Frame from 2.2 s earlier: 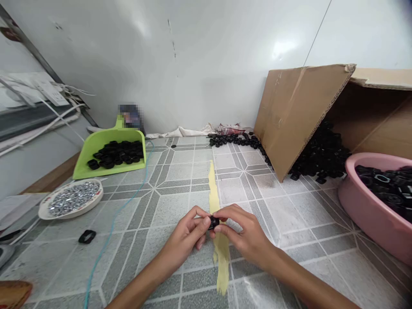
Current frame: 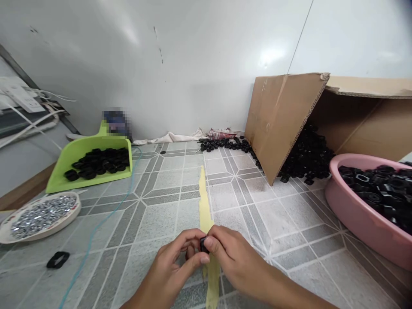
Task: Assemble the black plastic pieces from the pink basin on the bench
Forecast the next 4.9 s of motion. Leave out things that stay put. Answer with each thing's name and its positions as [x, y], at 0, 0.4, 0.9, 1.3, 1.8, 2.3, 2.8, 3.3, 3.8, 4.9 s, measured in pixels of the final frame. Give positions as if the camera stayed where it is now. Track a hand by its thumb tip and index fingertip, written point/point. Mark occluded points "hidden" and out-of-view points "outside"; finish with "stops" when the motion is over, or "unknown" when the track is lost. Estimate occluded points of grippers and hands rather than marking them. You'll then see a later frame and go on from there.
black plastic watch case: [204, 245] [209, 244] [211, 266] [400, 237] hidden hidden hidden hidden hidden hidden
handful of black plastic frames: hidden hidden hidden hidden hidden hidden hidden [270, 213] [166, 216] [172, 217]
left hand: [207, 255]/[206, 242] [211, 251]/[211, 243] [214, 272]/[211, 255] [228, 290]/[230, 280] [218, 266]/[222, 273] [206, 245]/[205, 251] [207, 244]/[206, 249] [208, 246]/[207, 249] [158, 202]/[169, 200] [205, 243]/[207, 217]
right hand: [206, 239]/[208, 256] [208, 231]/[203, 257] [214, 263]/[216, 264] [391, 252]/[389, 225] [283, 183]/[280, 176] [280, 181]/[282, 173] [269, 165]/[272, 158] [262, 218]/[264, 207] [152, 236]/[158, 208] [202, 218]/[204, 236]

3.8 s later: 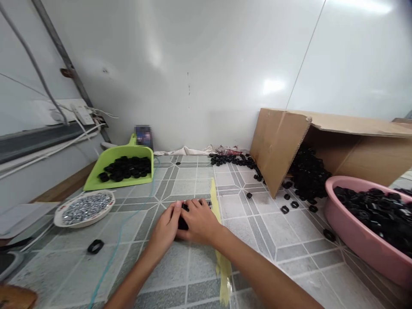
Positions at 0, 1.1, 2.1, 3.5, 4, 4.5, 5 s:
black plastic frame: hidden [219, 227] [215, 233] [212, 230] [215, 232] [213, 233] [216, 238]
small black plastic insert: hidden hidden [213, 173] [215, 228] [217, 232] stops
left hand: [181, 202]/[187, 203] [220, 239]/[222, 217] [218, 236]/[222, 231] [212, 222]/[209, 235] [215, 223]/[211, 236] [214, 224]/[211, 236] [219, 227]/[215, 241]
right hand: [173, 232]/[178, 209] [219, 217]/[218, 234] [213, 170]/[214, 169] [218, 233]/[209, 224] [219, 224]/[218, 238] [216, 229]/[219, 245] [216, 229]/[218, 237]

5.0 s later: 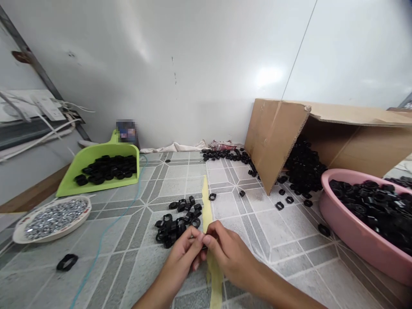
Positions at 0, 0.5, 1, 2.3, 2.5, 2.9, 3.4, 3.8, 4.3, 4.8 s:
black plastic frame: hidden hidden hidden [169, 222] [203, 249] [208, 254] [212, 260] [207, 246] [204, 235] [204, 237]
small black plastic insert: hidden hidden hidden hidden hidden [201, 155] [218, 211] [217, 213] [216, 217] [207, 234]
left hand: [207, 232]/[204, 246] [206, 235]/[203, 243] [208, 250]/[203, 245] [185, 224]/[178, 217] [214, 257]/[204, 246] [219, 257]/[210, 249] [215, 262]/[219, 259] [212, 250]/[217, 237] [207, 241]/[207, 233] [207, 235]/[206, 238]
right hand: [204, 235]/[207, 242] [209, 222]/[208, 254] [208, 226]/[212, 258] [319, 203]/[322, 193] [218, 182]/[219, 182] [197, 155]/[199, 152] [218, 208]/[216, 206] [219, 214]/[217, 212] [217, 219]/[214, 216] [210, 238]/[205, 236]

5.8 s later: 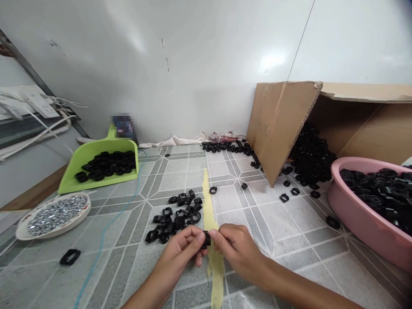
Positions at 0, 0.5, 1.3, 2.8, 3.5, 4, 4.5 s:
black plastic frame: hidden hidden hidden hidden [182, 209] [190, 215] [198, 221]
left hand: [208, 232]/[207, 245] [205, 229]/[206, 239] [206, 230]/[205, 243] [190, 220]/[192, 211] [182, 217]/[181, 205] unknown
right hand: [211, 231]/[217, 249] [207, 236]/[209, 238] [207, 238]/[210, 246] [250, 193]/[249, 195] [207, 151]/[211, 148] [209, 149]/[212, 147] [223, 204]/[228, 199]

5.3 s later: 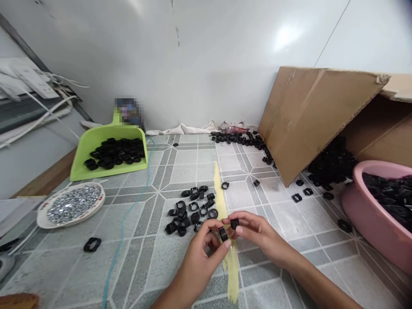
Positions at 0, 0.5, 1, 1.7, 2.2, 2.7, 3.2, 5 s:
black plastic frame: [223, 234] [225, 233] [221, 223] [226, 231] [228, 237] [227, 232] [229, 236] hidden
small black plastic insert: [235, 223] [238, 232] [233, 231] [232, 226] [230, 236] [229, 231] [230, 236] hidden
left hand: [229, 240]/[225, 228] [229, 240]/[228, 225] [223, 227]/[224, 216] [230, 237]/[226, 228] [229, 237]/[230, 232] [229, 235]/[228, 232] [231, 237]/[229, 236] [187, 208]/[187, 202]
right hand: [236, 229]/[229, 220] [238, 239]/[238, 229] [234, 238]/[230, 228] [233, 233]/[230, 224] [233, 240]/[229, 233] [235, 235]/[231, 233] [233, 236]/[232, 244] unknown

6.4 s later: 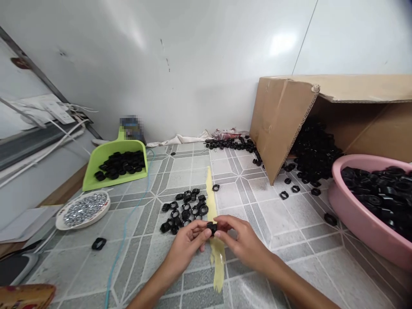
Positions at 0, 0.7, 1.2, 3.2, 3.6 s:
black plastic frame: hidden hidden hidden [182, 225] [195, 224]
left hand: [213, 231]/[213, 230] [213, 233]/[213, 234] [212, 233]/[214, 233] [186, 227]/[186, 224] [194, 228]/[199, 218]
right hand: [217, 234]/[211, 225] [213, 232]/[215, 232] [217, 226]/[217, 232] [303, 203]/[302, 198] [239, 161]/[241, 155]

